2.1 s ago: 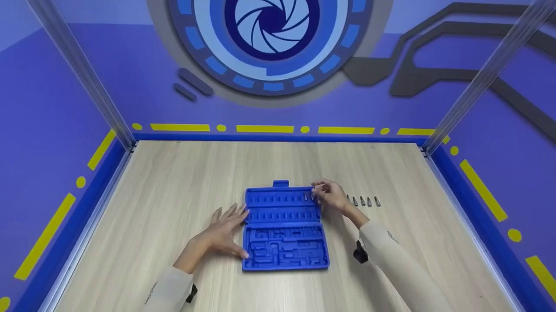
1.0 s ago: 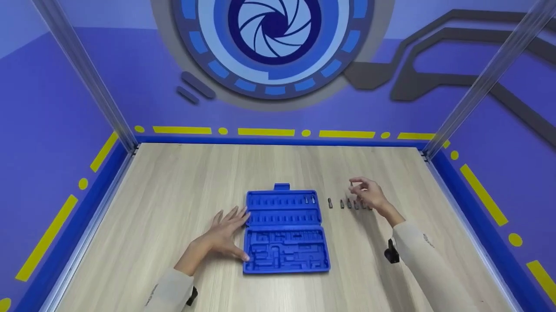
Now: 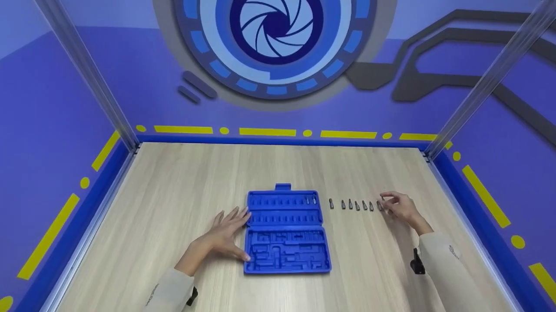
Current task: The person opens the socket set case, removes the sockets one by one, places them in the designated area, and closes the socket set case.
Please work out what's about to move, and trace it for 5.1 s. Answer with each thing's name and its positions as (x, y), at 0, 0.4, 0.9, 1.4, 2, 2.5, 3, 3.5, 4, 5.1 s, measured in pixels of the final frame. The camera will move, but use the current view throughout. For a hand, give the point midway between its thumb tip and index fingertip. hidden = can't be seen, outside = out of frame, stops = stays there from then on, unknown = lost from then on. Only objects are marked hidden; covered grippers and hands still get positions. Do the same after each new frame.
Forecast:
right hand: (384, 202) (388, 207) (388, 207) (384, 199) (345, 193) (320, 195) (311, 197) (311, 201) (311, 202) (314, 206)

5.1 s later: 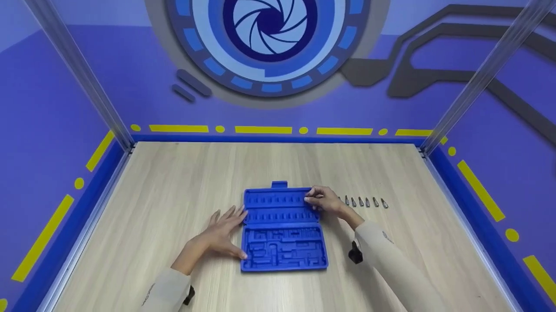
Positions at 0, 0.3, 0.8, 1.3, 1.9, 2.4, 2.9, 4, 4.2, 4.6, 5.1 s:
small metal bit socket: (307, 196) (309, 193) (322, 186) (339, 184) (369, 181) (391, 187) (392, 200) stops
right hand: (311, 202) (313, 200) (324, 191) (342, 187) (372, 184) (393, 190) (395, 203) (392, 198) (382, 187) (349, 184) (320, 194)

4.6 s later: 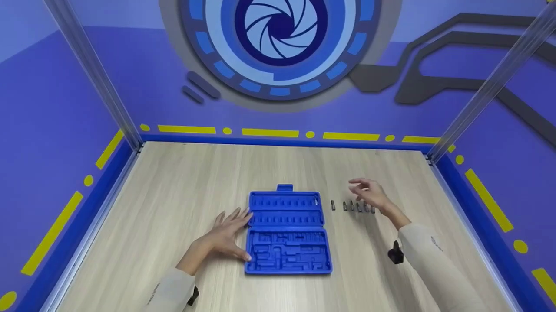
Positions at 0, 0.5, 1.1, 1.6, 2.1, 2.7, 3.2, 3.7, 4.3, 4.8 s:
small metal bit socket: (316, 202) (316, 202) (316, 201) (316, 200) (318, 197) (317, 199) (318, 198) (314, 193) (319, 191) (335, 189)
right hand: (354, 189) (325, 199) (320, 201) (319, 203) (319, 203) (319, 203) (319, 201) (316, 197) (321, 194) (339, 192)

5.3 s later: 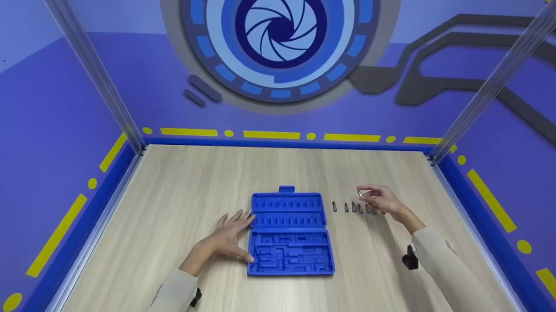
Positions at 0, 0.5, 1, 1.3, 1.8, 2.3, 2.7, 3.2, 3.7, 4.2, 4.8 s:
small metal bit socket: (360, 192) (386, 198) (416, 206) (419, 210) (405, 211) stops
right hand: (363, 196) (389, 200) (415, 209) (419, 213) (407, 214) (407, 215) (409, 214) (402, 206) (363, 210) (337, 220) (328, 218)

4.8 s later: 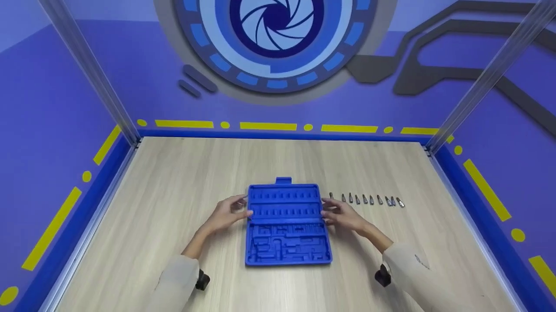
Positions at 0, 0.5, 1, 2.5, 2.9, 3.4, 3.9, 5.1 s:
blue plastic socket set case: (286, 224) (287, 223) (287, 220) (286, 221) (287, 221) (286, 220) (286, 207) (285, 203)
left hand: (253, 207) (252, 207) (252, 205) (253, 202) (259, 217) (262, 222) (261, 210) (263, 205)
right hand: (325, 209) (324, 207) (324, 203) (325, 199) (325, 219) (322, 224) (321, 213) (295, 208)

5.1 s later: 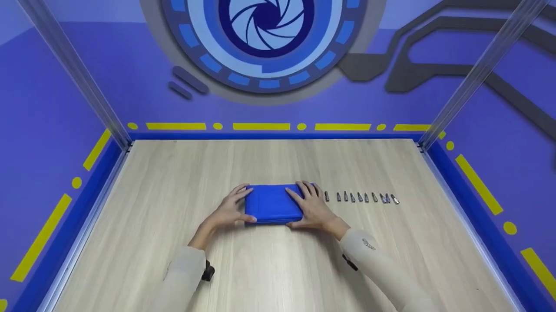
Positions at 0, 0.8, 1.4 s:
right hand: (290, 209) (289, 210) (305, 209)

